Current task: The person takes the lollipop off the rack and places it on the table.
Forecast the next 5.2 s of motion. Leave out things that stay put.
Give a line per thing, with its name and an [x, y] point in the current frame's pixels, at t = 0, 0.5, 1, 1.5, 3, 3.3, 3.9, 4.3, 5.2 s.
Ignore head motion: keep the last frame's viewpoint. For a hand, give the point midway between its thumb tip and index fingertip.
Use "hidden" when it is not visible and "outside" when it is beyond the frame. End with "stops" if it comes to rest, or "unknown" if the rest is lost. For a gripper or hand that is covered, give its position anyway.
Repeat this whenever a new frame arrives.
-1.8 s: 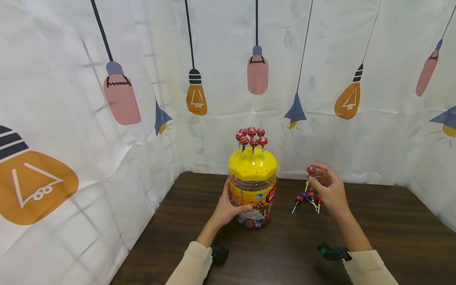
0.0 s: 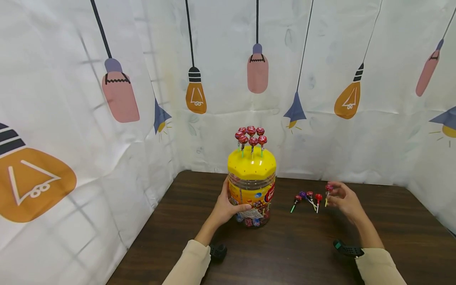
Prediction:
red lollipop with yellow stick: [328, 190] [327, 197] [327, 198] [328, 198] [324, 201] stops
red lollipop with green stick: [262, 142] [262, 142] [262, 142] [262, 142] [262, 142] [262, 142] [262, 142] [262, 143] [275, 144]
right hand: [322, 192] [321, 199] [321, 200] [323, 200] [313, 180] [290, 173] [257, 142] [255, 140] [268, 142]

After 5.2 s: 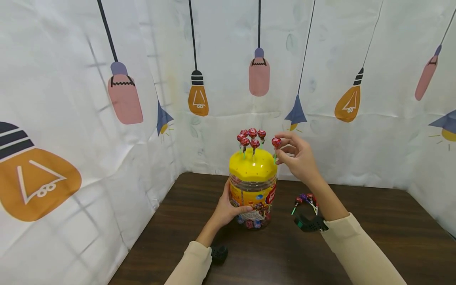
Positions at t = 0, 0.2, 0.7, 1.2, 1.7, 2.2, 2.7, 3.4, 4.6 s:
red lollipop with green stick: [276, 146] [282, 151] [298, 167] [310, 175] [325, 176] [332, 185] [334, 193] [333, 199] [331, 203]
right hand: [269, 144] [275, 150] [291, 167] [303, 175] [318, 175] [326, 184] [328, 192] [328, 201] [327, 205]

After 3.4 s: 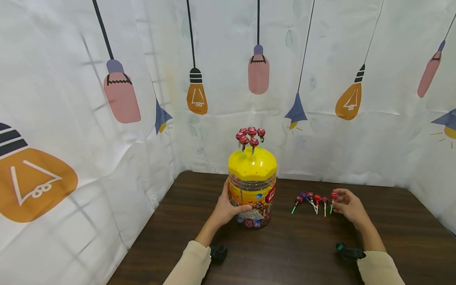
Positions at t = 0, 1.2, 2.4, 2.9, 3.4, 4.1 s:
right hand: [328, 200] [327, 204] [307, 177] [265, 163] [247, 144] [251, 138]

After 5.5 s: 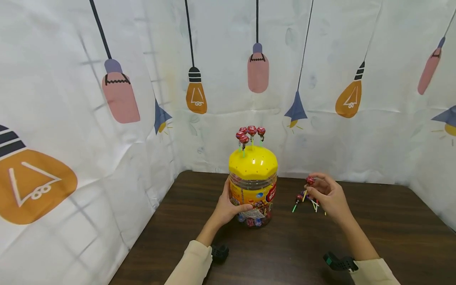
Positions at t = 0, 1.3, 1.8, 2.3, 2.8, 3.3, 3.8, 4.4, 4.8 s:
red lollipop with yellow stick: [309, 184] [303, 205] [302, 206] [302, 207] [301, 208] stops
right hand: [303, 183] [297, 204] [295, 207] [294, 208] [294, 210] [294, 212] [294, 211] [288, 185] [258, 156]

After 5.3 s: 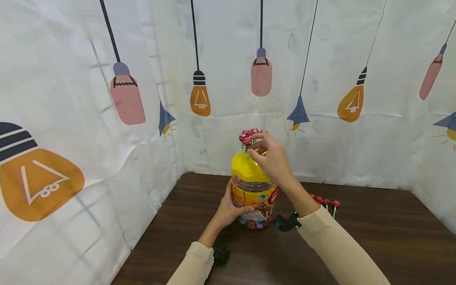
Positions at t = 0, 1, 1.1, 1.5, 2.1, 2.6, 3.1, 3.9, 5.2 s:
red lollipop with green stick: [247, 144] [265, 148] [267, 150] [285, 162] [307, 182] [313, 191] [312, 196] [311, 204] [310, 210]
right hand: [242, 145] [258, 147] [261, 149] [280, 162] [301, 181] [308, 191] [307, 197] [305, 205] [304, 213]

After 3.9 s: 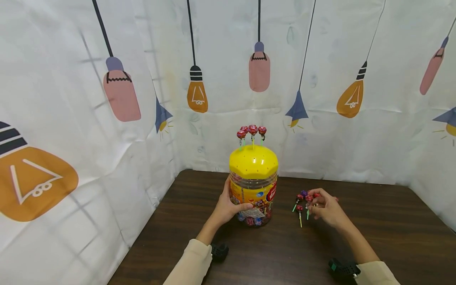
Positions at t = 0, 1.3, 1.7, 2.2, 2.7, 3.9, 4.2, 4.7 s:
red lollipop with green stick: [309, 201] [309, 207] [308, 208] [307, 209] [307, 210] [307, 216] stops
right hand: [303, 202] [302, 209] [302, 210] [301, 213] [301, 212] [272, 156] [261, 136] [255, 132]

